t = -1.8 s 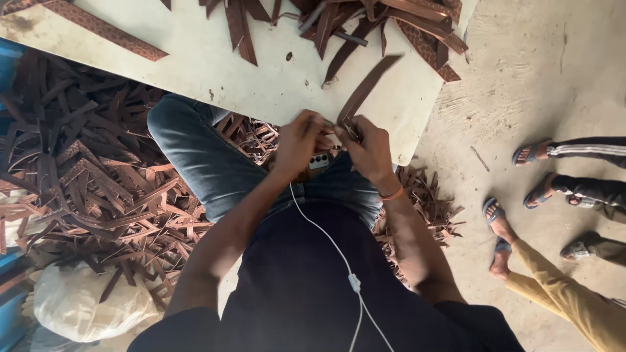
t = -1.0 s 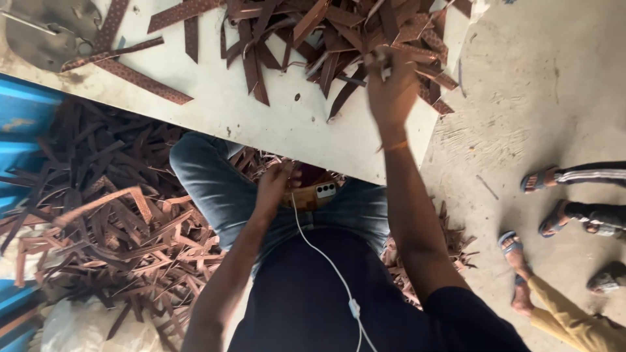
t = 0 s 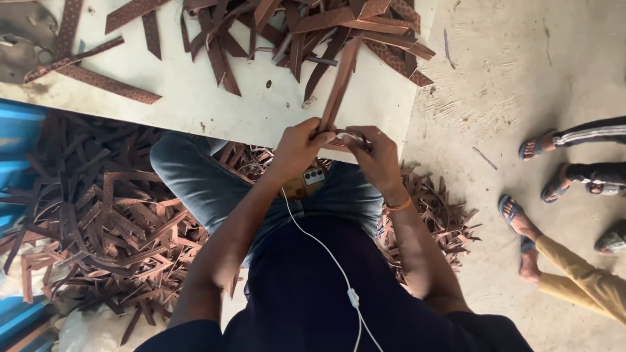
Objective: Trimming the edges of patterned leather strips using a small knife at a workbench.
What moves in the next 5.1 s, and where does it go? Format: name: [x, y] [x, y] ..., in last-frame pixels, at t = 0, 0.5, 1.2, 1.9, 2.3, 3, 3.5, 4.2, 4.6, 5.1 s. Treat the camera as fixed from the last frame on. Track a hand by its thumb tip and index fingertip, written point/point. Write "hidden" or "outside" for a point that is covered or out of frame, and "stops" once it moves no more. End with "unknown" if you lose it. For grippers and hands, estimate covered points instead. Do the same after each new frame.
small metal trimming knife: [350, 140] [355, 119] [357, 115] [345, 131] [346, 133] [335, 124] [333, 124] stops
brown V-shaped leather strip: [328, 122] [324, 95] [320, 101] [325, 107] [327, 107] [322, 110] stops
left hand: [331, 135]/[331, 131] [321, 98]/[320, 90] [323, 118]/[320, 104] [324, 117]/[320, 114] [327, 117]/[322, 112] [321, 118]/[316, 119] [322, 118]/[314, 119] [313, 114]/[311, 113] stops
right hand: [346, 137]/[349, 129] [337, 121]/[338, 101] [341, 116]/[342, 109] [339, 132]/[341, 123] [337, 131]/[339, 123] [327, 127]/[340, 127] [329, 128]/[342, 131] [329, 125]/[339, 124] stops

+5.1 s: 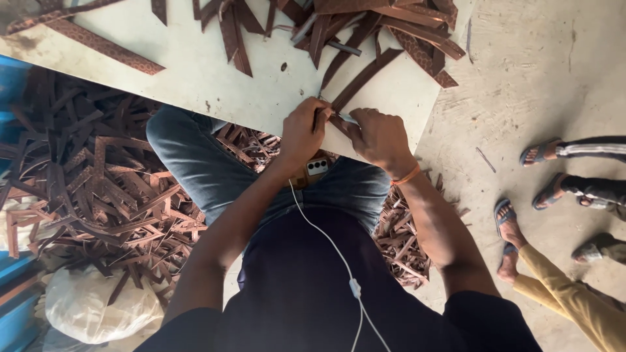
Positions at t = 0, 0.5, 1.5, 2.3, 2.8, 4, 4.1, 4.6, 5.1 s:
small metal trimming knife: [348, 119] [342, 117] [343, 120] [342, 134] [346, 129] [330, 117] [335, 117] [335, 116] [331, 114]
left hand: [328, 110]/[325, 109] [322, 106]/[325, 107] [325, 116]/[323, 113] [327, 115]/[325, 112] [317, 113]/[314, 108] [307, 102]/[309, 107] [308, 103]/[308, 107] [309, 103]/[310, 108] [302, 101]/[308, 102]
right hand: [346, 123]/[355, 121] [339, 121]/[351, 125] [341, 129]/[349, 118] [340, 144]/[349, 128] [336, 135]/[348, 128] [325, 120]/[332, 119] [329, 122]/[345, 125] [325, 120]/[342, 127] [323, 118]/[334, 120]

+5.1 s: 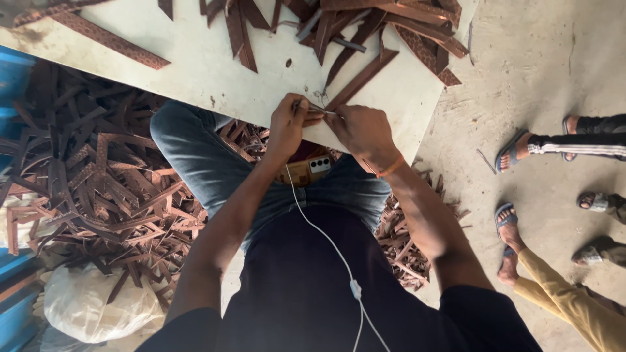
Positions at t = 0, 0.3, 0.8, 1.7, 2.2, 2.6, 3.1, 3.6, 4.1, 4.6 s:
small metal trimming knife: [333, 114] [346, 135] [363, 131] [416, 122] [382, 115] [387, 122] [402, 131] [379, 133] [370, 140] [355, 128]
brown V-shaped leather strip: [332, 107] [333, 121] [214, 208] hidden hidden hidden hidden hidden hidden hidden
brown V-shaped leather strip: hidden hidden hidden [355, 112] [330, 104] [345, 114] stops
left hand: [304, 101]/[310, 103] [282, 118]/[290, 117] [273, 134]/[279, 131] [356, 118]/[353, 106] [321, 115]/[311, 93] [332, 128]/[337, 114] [343, 127]/[341, 123] [346, 123]/[346, 113] [345, 116]/[342, 117] [343, 116]/[339, 117]
right hand: [325, 118]/[336, 121] [336, 138]/[349, 124] [237, 218]/[217, 191] [402, 99]/[402, 89] [372, 111]/[378, 95] [381, 123]/[384, 118] [386, 126]/[389, 123] [361, 130]/[370, 114] [357, 140]/[367, 128] [357, 133]/[365, 133]

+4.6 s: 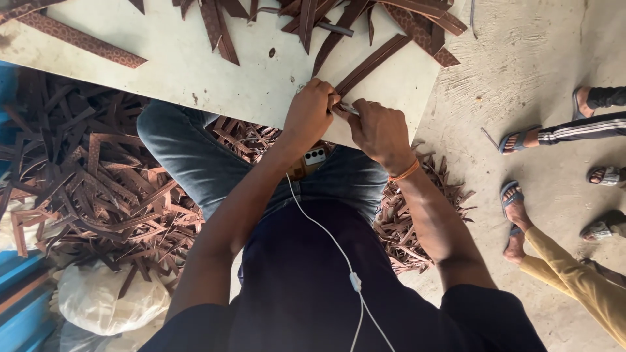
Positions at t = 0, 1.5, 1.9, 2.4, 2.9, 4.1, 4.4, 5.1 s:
small metal trimming knife: [348, 109] [350, 102] [346, 98] [345, 106] [346, 101] [348, 113] [419, 92] hidden
brown V-shaped leather strip: [339, 93] [338, 92] [339, 91] [339, 95] [337, 93] [334, 96] [403, 77] hidden
left hand: [335, 97]/[331, 98] [333, 93]/[327, 95] [335, 96]/[330, 100] [329, 93]/[328, 96] [326, 88]/[326, 95] [309, 93]/[316, 91] [259, 137]/[262, 135] [274, 135]/[269, 133]
right hand: [350, 115]/[359, 113] [347, 108]/[359, 107] [348, 101]/[350, 103] [347, 111]/[356, 111] [347, 108]/[357, 108] [345, 111]/[336, 110] [401, 88]/[398, 93] outside

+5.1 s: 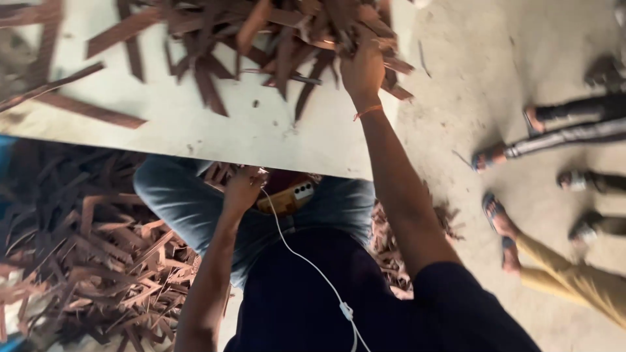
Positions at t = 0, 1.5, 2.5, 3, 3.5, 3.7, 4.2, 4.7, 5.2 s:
left hand: [267, 178]/[262, 177] [321, 151]/[323, 132] [322, 157]/[318, 144] [322, 152]/[319, 149] [323, 149]/[316, 150] [324, 149]/[319, 151] [324, 148]/[319, 146] [326, 150]/[321, 149] [320, 147]/[315, 148]
right hand: [348, 47]/[364, 26] [339, 159]/[335, 148] [337, 160]/[334, 159] [339, 161]/[339, 152] [332, 158]/[342, 140] [334, 155]/[346, 144] [333, 154]/[346, 156] [334, 154]/[346, 157] [335, 156]/[340, 154]

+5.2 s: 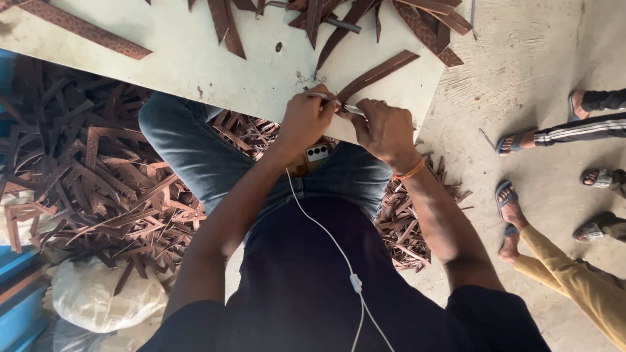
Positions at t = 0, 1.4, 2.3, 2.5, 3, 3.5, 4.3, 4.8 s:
small metal trimming knife: [353, 110] [344, 106] [338, 103] [342, 105] [337, 102] [357, 125] [409, 73] [454, 28]
brown V-shaped leather strip: [341, 100] [333, 97] [331, 98] [331, 100] [332, 97] [333, 116] [91, 181] [91, 181]
left hand: [334, 101]/[329, 102] [327, 103]/[323, 100] [325, 109]/[321, 103] [315, 102]/[316, 97] [318, 107]/[318, 102] [294, 117]/[298, 111] [278, 128]/[282, 125] [309, 141]/[312, 141]
right hand: [350, 114]/[357, 112] [345, 110]/[358, 110] [338, 107]/[349, 106] [340, 106]/[351, 109] [333, 105]/[344, 103] [341, 121]/[343, 117] [307, 77]/[308, 59] [442, 15]/[447, 6]

